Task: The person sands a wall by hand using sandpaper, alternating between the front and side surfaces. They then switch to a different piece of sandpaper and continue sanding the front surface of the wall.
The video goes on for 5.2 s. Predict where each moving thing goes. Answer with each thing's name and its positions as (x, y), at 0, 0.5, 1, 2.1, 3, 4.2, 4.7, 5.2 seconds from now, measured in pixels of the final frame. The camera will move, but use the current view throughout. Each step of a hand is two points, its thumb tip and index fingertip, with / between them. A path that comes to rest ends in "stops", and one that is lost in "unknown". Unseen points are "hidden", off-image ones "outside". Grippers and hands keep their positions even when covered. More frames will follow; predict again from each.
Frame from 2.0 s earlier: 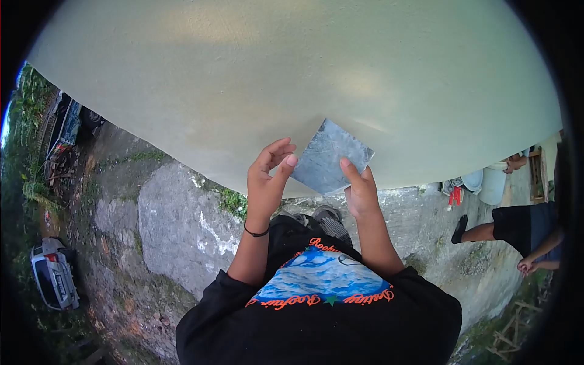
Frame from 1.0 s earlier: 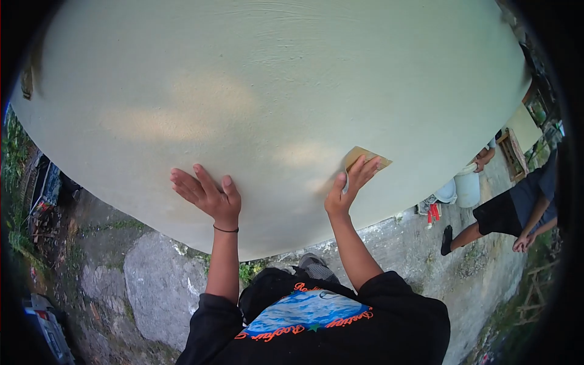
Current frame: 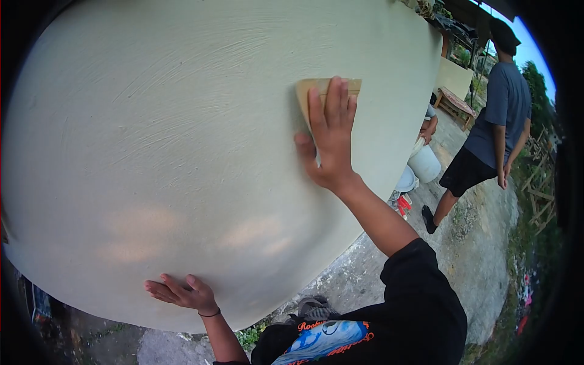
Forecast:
gray sandpaper sheet with tan backing: (324, 99) (321, 84) (340, 60) (315, 94) (383, 12) (358, 131) (349, 150) (333, 139)
right hand: (303, 129)/(311, 88) (300, 101)/(315, 58) (318, 76)/(345, 38) (303, 105)/(297, 65) (357, 16)/(352, 3) (331, 135)/(344, 131) (325, 160)/(330, 160) (303, 148)/(326, 136)

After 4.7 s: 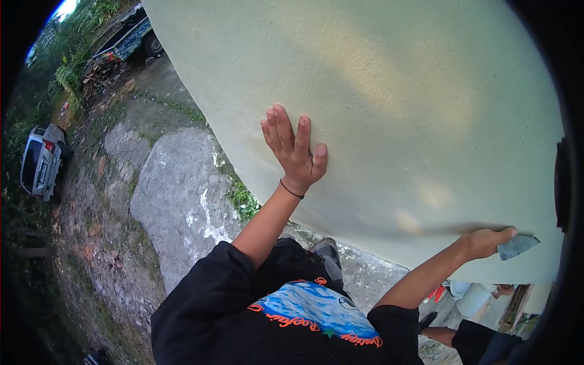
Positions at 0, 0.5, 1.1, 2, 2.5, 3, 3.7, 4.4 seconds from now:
gray sandpaper sheet with tan backing: (517, 245) (531, 234) (486, 227) (511, 241) (523, 251) (521, 251) (456, 218) (464, 240)
left hand: (325, 145)/(305, 111) (325, 146)/(307, 111) (323, 151)/(299, 119) (322, 161)/(295, 124) (325, 162)/(298, 125) (317, 141)/(290, 107) (318, 140)/(294, 107) (315, 146)/(294, 116)
right hand: (510, 231)/(501, 227) (525, 214)/(526, 221) (479, 213)/(502, 229) (505, 234)/(517, 244) (516, 237)/(516, 240) (517, 237)/(524, 246) (432, 208)/(465, 211) (457, 229)/(479, 238)

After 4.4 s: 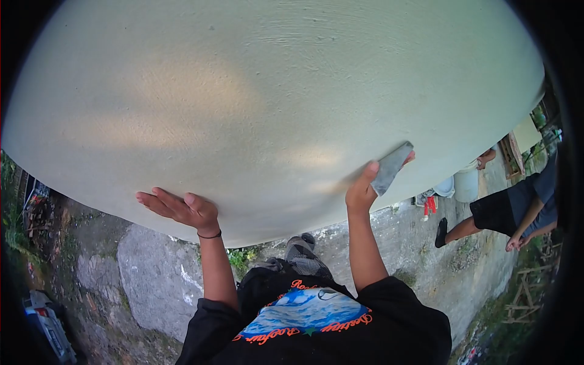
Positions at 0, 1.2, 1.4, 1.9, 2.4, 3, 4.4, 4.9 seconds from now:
gray sandpaper sheet with tan backing: (392, 166) (364, 129) (337, 171) (328, 179) (324, 179) (385, 141) (359, 168) (375, 157)
right hand: (375, 163)/(408, 153) (326, 138)/(376, 106) (311, 185)/(336, 162) (309, 191)/(331, 168) (300, 198)/(322, 173) (362, 143)/(401, 120) (336, 173)/(369, 149) (352, 159)/(387, 140)

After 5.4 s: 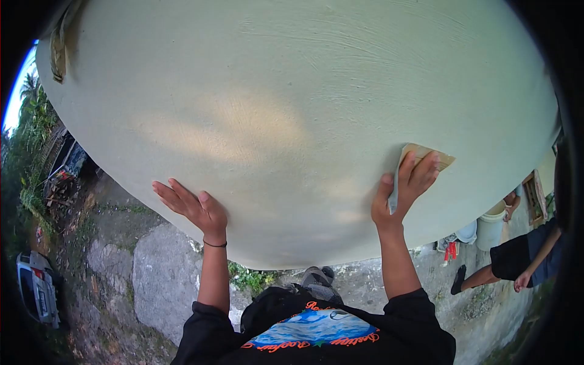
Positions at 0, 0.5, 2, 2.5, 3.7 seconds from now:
gray sandpaper sheet with tan backing: (419, 164) (423, 136) (453, 141) (455, 143) (321, 201)
left hand: (205, 194)/(171, 177) (250, 149)/(201, 114) (245, 154)/(206, 122) unknown
right hand: (388, 174)/(411, 151) (392, 155)/(413, 122) (436, 140)/(469, 117) (442, 143)/(477, 126) (311, 213)/(309, 190)

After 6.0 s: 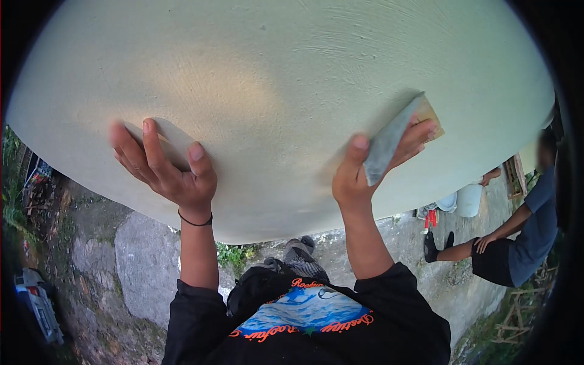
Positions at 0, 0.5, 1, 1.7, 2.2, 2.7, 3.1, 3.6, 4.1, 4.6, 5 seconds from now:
gray sandpaper sheet with tan backing: (401, 132) (394, 139) (374, 143) (351, 173) (274, 210) (274, 224) (236, 222) (252, 229) (229, 233) (107, 239) (89, 172)
left hand: (195, 145)/(149, 119) (193, 146)/(149, 119) (192, 146)/(152, 119) (189, 147)/(148, 122) (203, 166)/(162, 147) (271, 241)/(269, 240) (233, 239)/(236, 241) (240, 233)/(240, 229) (209, 241)/(208, 226) (143, 253)/(125, 245) (118, 169)/(86, 170)
right hand: (348, 146)/(399, 118) (345, 147)/(393, 123) (330, 158)/(367, 129) (325, 184)/(353, 158) (279, 233)/(276, 212) (325, 222)/(324, 204) (304, 184)/(344, 155) (301, 191)/(339, 162) unknown

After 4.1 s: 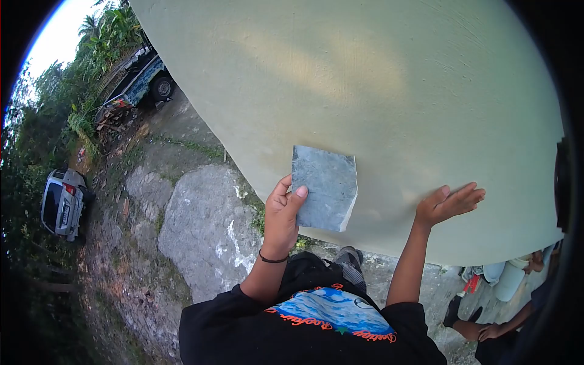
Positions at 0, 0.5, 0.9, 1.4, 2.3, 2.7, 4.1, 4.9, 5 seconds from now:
gray sandpaper sheet with tan backing: (324, 188) (206, 143) (219, 81) (220, 54) (314, 137) (277, 78) (169, 38) (253, 67) (184, 36)
left hand: (304, 187)/(306, 175) (235, 170)/(220, 157) (250, 89)/(215, 79) (250, 76)/(224, 54) (319, 148)/(311, 119) (298, 109)/(281, 79) (202, 48)/(191, 41) (270, 90)/(249, 64) (211, 52)/(194, 41)

